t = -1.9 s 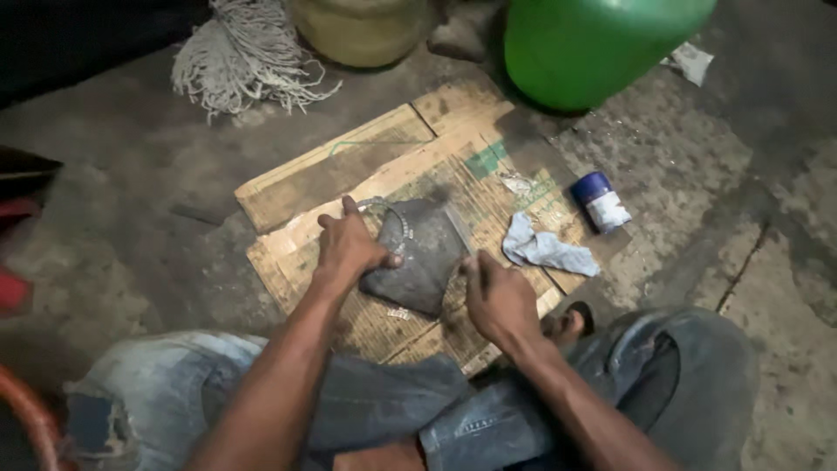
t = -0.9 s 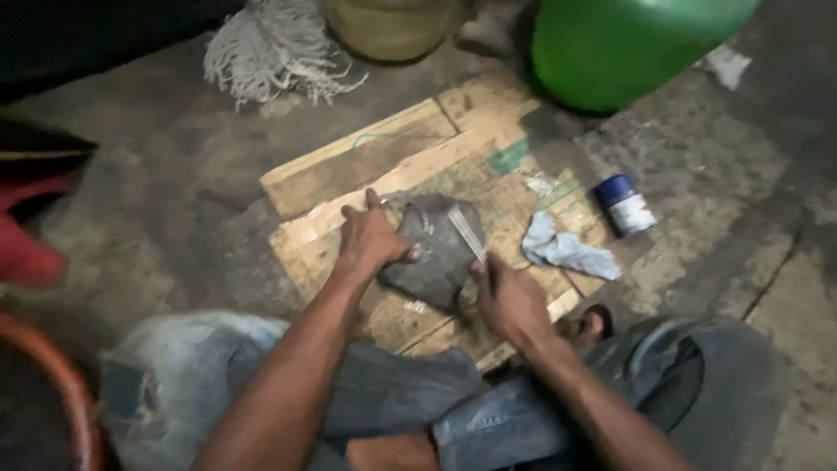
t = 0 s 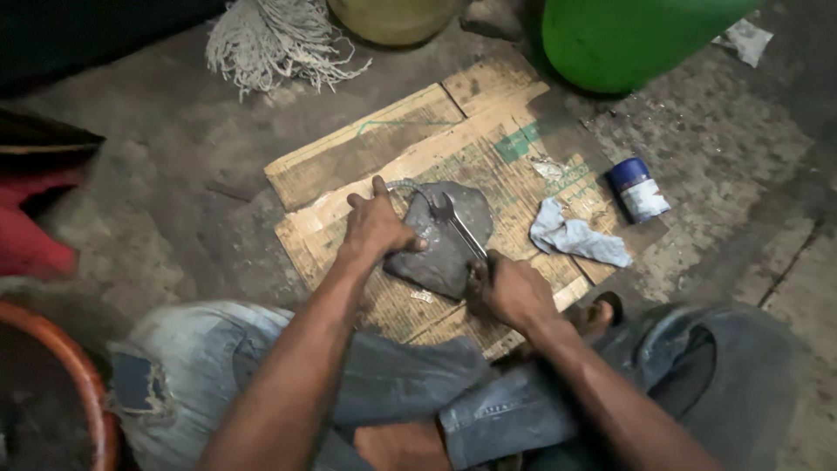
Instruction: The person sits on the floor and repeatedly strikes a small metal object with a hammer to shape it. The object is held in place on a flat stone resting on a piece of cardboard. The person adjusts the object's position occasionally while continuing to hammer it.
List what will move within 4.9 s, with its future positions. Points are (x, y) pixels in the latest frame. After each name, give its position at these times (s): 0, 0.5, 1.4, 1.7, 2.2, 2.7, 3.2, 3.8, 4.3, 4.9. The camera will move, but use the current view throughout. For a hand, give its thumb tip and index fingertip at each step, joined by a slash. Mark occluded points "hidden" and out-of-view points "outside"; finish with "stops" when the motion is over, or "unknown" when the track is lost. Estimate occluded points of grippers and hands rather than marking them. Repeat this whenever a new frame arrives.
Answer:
open-ended steel wrench: (469, 238) (497, 209) (465, 249) (467, 248) (493, 214) (464, 251) (485, 217) (483, 229) (465, 253) (467, 248)
right hand: (475, 268)/(488, 264) (501, 245)/(501, 253) (485, 277)/(491, 273) (479, 281)/(490, 282) (497, 255)/(498, 258) (480, 291)/(489, 279) (490, 254)/(497, 253) (490, 264)/(496, 264) (475, 289)/(483, 273) (478, 290)/(487, 280)

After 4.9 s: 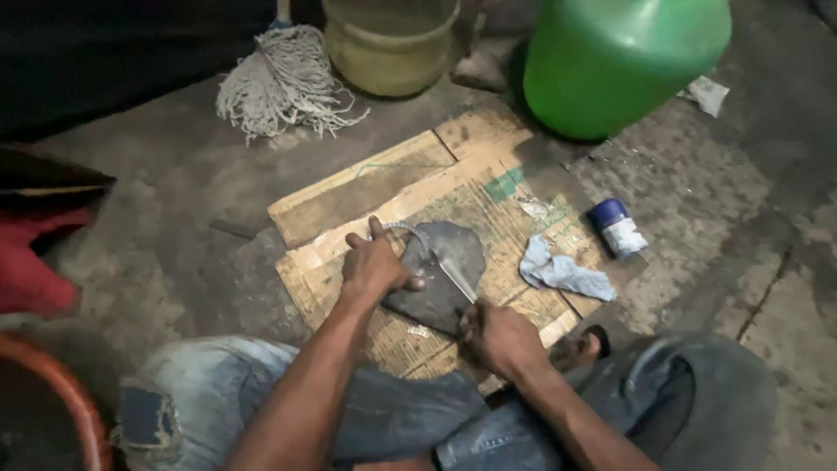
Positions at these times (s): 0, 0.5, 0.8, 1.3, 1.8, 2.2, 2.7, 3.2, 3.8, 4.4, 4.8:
open-ended steel wrench: (460, 283) (472, 270) (468, 274) (460, 281) (478, 259) (469, 275) (474, 269) (457, 284) (495, 254) (474, 264) (498, 246)
left hand: (421, 286)/(364, 216) (421, 287)/(366, 215) (422, 286)/(364, 215) (421, 285)/(365, 216) (421, 287)/(364, 218) (422, 284)/(364, 216) (423, 263)/(354, 209) (411, 281)/(357, 215) stops
right hand: (472, 324)/(481, 314) (480, 302)/(484, 307) (473, 305)/(482, 310) (470, 315)/(480, 316) (485, 292)/(492, 298) (476, 309)/(487, 307) (481, 297)/(489, 301) (471, 316)/(479, 309) (488, 298)/(492, 295) (480, 300)/(488, 300) (500, 286)/(500, 292)

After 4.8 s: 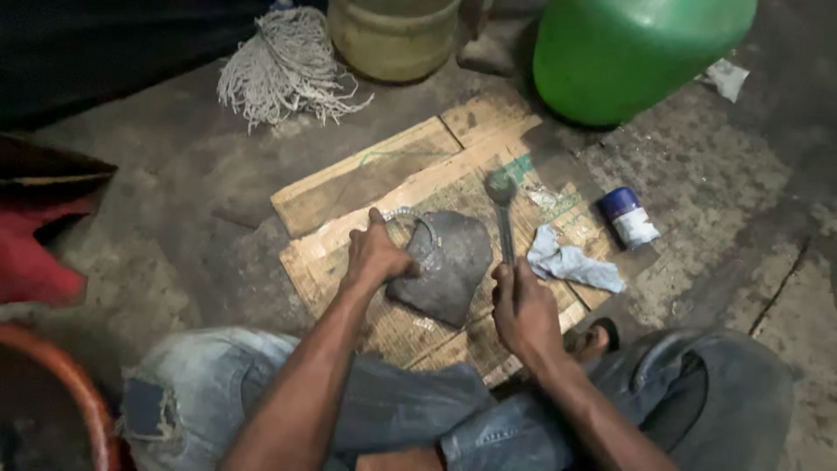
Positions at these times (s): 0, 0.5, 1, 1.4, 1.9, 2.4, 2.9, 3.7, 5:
open-ended steel wrench: (505, 235) (467, 275) (489, 243) (473, 267) (482, 250) (468, 273) (482, 248) (466, 266) (471, 262)
right hand: (507, 276)/(506, 282) (477, 302)/(485, 303) (494, 281)/(497, 287) (482, 304)/(489, 290) (488, 288)/(492, 292) (475, 312)/(489, 303) (488, 282)/(495, 285) (476, 295)/(488, 298) (479, 293)/(489, 293)

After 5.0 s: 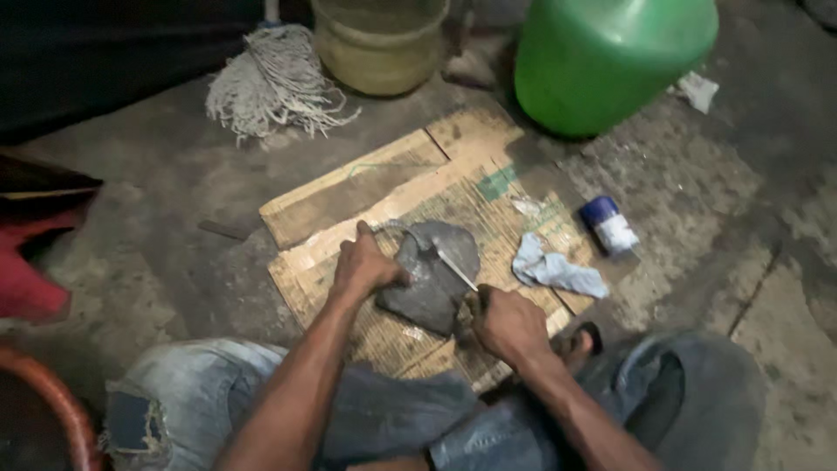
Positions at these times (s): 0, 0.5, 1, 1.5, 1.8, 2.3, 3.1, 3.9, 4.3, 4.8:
open-ended steel wrench: (459, 272) (459, 271) (474, 252) (454, 278) (459, 275) (471, 258) (464, 269) (460, 271) (475, 255) (475, 250)
right hand: (467, 302)/(478, 302) (468, 294)/(477, 295) (478, 281)/(489, 282) (468, 300)/(479, 299) (467, 321)/(482, 307) (479, 281)/(479, 282) (469, 297)/(482, 306) (465, 298)/(475, 301) (481, 281)/(489, 278) (485, 280)/(481, 279)

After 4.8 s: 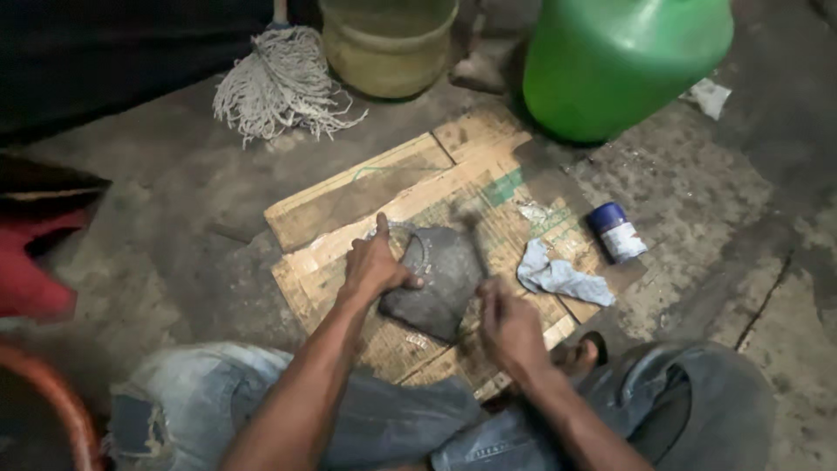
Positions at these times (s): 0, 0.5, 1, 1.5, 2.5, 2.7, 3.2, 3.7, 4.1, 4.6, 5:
open-ended steel wrench: (480, 254) (463, 281) (477, 260) (467, 281) (470, 278) (458, 286) (473, 264) (455, 291) (470, 276) (458, 286) (455, 288)
right hand: (490, 285)/(485, 283) (472, 305)/(478, 310) (487, 296)/(488, 295) (475, 308)/(485, 315) (476, 308)/(484, 310) (474, 320)/(480, 314) (480, 301)/(487, 305) (466, 322)/(478, 322) (476, 307)/(484, 303) (470, 327)/(481, 319) (466, 317)/(481, 317)

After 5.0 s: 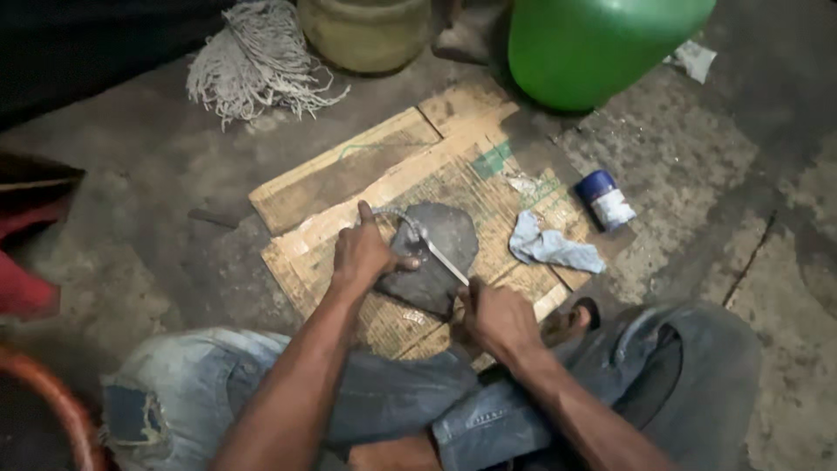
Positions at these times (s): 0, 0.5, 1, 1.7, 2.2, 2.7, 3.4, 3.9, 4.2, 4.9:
open-ended steel wrench: (449, 264) (461, 253) (462, 247) (465, 247) (462, 257) (448, 271) (452, 267) (463, 241) (478, 222) (474, 235)
left hand: (415, 265)/(352, 202) (416, 266)/(351, 199) (417, 267)/(351, 201) (419, 264)/(349, 204) (421, 267)/(347, 207) (420, 268)/(345, 211) (418, 275)/(346, 207) (422, 281)/(369, 209) stops
right hand: (461, 293)/(475, 292) (468, 281)/(477, 277) (469, 279)/(477, 278) (471, 279)/(480, 277) (468, 286)/(475, 284) (454, 305)/(465, 302) (457, 301)/(471, 297) (469, 279)/(475, 279) (484, 269)/(484, 272) (478, 274)/(479, 273)

